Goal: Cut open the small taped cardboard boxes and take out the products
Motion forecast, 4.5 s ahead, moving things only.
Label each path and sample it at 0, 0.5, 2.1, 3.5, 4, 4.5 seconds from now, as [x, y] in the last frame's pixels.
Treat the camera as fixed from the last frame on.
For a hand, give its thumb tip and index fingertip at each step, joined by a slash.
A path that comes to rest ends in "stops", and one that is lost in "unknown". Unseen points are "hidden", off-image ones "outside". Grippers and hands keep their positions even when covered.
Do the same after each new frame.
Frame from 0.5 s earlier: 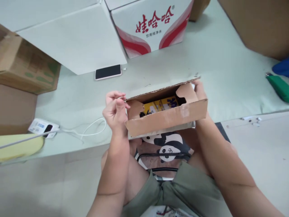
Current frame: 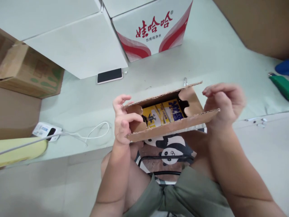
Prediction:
small plain cardboard box: [165, 115] [160, 112] [157, 111] [156, 107] [174, 102] [174, 67]
left hand: [121, 125]/[139, 124] [103, 116]/[118, 125] unknown
right hand: [210, 94]/[205, 93] [220, 116]/[192, 114] [173, 134]/[181, 87] [168, 134]/[179, 89] [165, 126]/[188, 86] [168, 98]/[191, 74]

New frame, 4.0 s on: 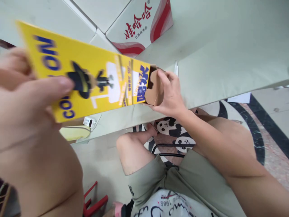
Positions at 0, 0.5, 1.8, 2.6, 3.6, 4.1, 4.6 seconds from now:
small plain cardboard box: [153, 87] [151, 55] [142, 60] stops
yellow product box: hidden hidden [127, 105] [76, 29] [203, 27] hidden hidden
right hand: [146, 108]/[154, 71] [150, 85]/[165, 57] [128, 114]/[138, 95] [66, 11]/[87, 27] [204, 21]/[210, 22] unknown

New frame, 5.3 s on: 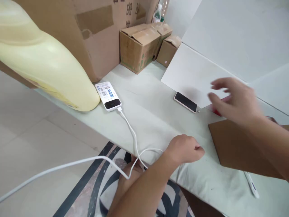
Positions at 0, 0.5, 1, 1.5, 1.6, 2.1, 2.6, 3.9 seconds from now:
small plain cardboard box: [246, 148] [255, 143] outside [283, 132] [281, 131] outside stops
cardboard box with green print: [139, 47] [139, 47] [139, 47] [139, 47] [139, 47] [139, 47] [140, 50] [233, 161]
left hand: [198, 151]/[190, 153] [206, 154]/[201, 161] [216, 159]/[213, 156] [207, 150]/[206, 151] [207, 151]/[205, 154] [206, 155]/[201, 161] [193, 149]/[185, 149] [234, 147]/[226, 129]
right hand: [210, 97]/[209, 88] [276, 177]/[282, 180] outside [284, 126]/outside [285, 130]/outside [203, 110]/[202, 101] [136, 41]/[136, 42] outside/[285, 188]

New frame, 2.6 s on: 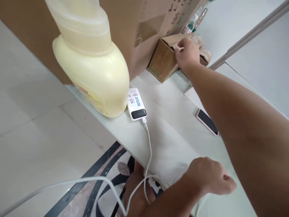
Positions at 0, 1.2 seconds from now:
cardboard box with green print: [171, 57] [270, 206]
left hand: [227, 184]/[219, 182] [287, 199]/[271, 170]
right hand: [176, 50]/[176, 51] outside

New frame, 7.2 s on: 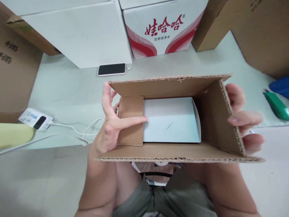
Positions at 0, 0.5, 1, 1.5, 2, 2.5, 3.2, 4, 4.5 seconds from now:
cardboard box with green print: [172, 119] [172, 118] [176, 117] hidden [192, 131] [190, 120] [190, 121] [227, 135] [273, 112]
light blue and white product box: [172, 121] [172, 121] [172, 121] [172, 121] [172, 121] [172, 121] [185, 124] [181, 128] [194, 99]
left hand: [108, 131]/[121, 114] [106, 130]/[118, 115] [93, 129]/[120, 128] [88, 126]/[72, 121] [166, 114]/[160, 120] [165, 146]/[166, 127] [184, 141]/[176, 132] [194, 128]/[180, 125] [159, 137]/[145, 137]
right hand: [256, 136]/[218, 125] [260, 133]/[229, 122] [259, 129]/[228, 120] [259, 135]/[228, 120] [274, 147]/[223, 114] [260, 146]/[218, 117] [194, 160]/[231, 127] [246, 109]/[230, 106] [272, 108]/[252, 106]

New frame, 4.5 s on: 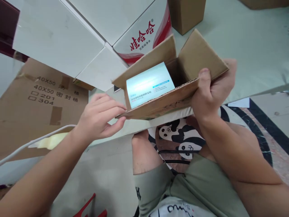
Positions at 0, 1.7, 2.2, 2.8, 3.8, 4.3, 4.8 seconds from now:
cardboard box with green print: [167, 78] [135, 84] [111, 73] stops
light blue and white product box: [150, 86] hidden [74, 102] [124, 126] [65, 46] outside outside
right hand: [204, 69]/[203, 71] [165, 74]/[165, 81] [143, 84]/[146, 77] [140, 104]/[141, 100] [123, 97]/[133, 63] [134, 26]/[134, 34] unknown

